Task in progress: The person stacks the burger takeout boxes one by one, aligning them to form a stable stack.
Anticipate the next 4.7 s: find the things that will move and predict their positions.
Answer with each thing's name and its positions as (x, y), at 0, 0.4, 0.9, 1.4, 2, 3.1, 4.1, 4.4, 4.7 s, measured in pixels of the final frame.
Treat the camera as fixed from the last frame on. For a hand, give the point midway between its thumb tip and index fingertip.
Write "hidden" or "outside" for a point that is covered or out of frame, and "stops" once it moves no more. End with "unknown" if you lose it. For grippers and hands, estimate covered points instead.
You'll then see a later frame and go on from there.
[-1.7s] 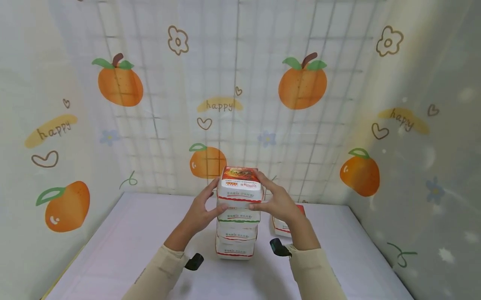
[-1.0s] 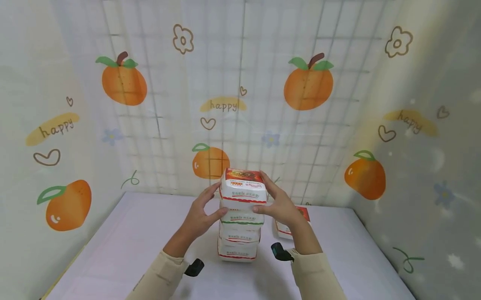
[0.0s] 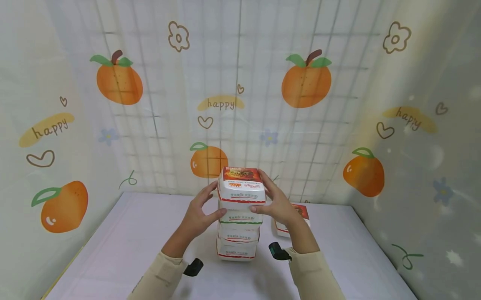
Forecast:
right hand: (267, 185) (268, 186) (269, 187) (270, 187) (270, 188) (285, 181) (306, 200) (309, 203) (311, 205)

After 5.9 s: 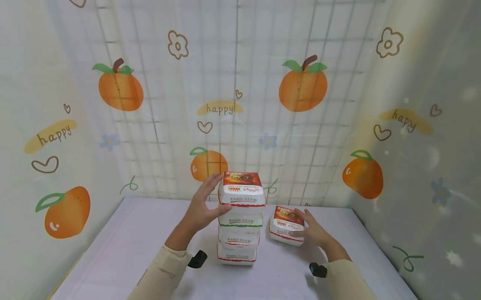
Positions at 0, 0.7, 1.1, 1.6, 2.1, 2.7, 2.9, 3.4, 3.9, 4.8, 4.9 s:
white and red burger box: (287, 226) (286, 226) (286, 225) (286, 226) (291, 224) (296, 201) (295, 191) (292, 174) (287, 166) (272, 163) (268, 162)
right hand: (304, 218) (302, 223) (301, 223) (304, 221) (309, 217) (316, 198) (316, 190) (314, 175) (309, 166) (292, 161) (290, 160)

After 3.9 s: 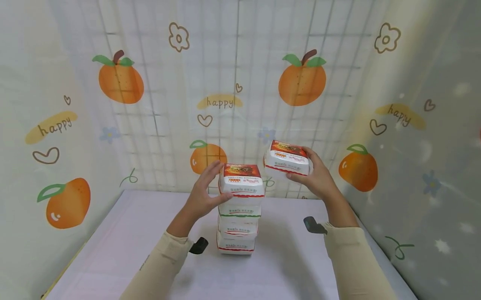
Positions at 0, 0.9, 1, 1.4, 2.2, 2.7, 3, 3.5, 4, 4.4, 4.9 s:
white and red burger box: (287, 158) (272, 154) (269, 154) (262, 155) (251, 157) (247, 160) (246, 160) (244, 160) stops
left hand: (243, 177) (245, 175) (245, 175) (245, 174) (243, 168) (243, 167) (243, 166) (242, 165) (243, 167) stops
right hand: (307, 159) (291, 154) (289, 153) (283, 153) (272, 155) (270, 158) (271, 161) stops

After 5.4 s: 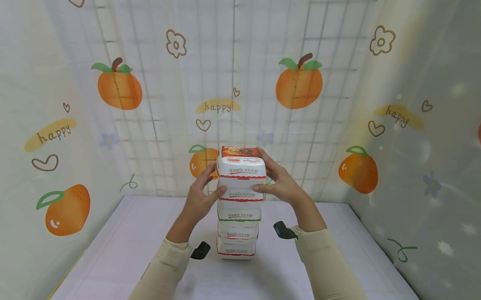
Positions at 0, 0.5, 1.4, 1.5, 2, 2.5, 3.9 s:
left hand: (239, 173) (238, 174) (240, 173) (239, 173) (240, 173) (239, 174) (228, 183)
right hand: (269, 167) (271, 166) (271, 166) (271, 166) (271, 166) (271, 166) (281, 175)

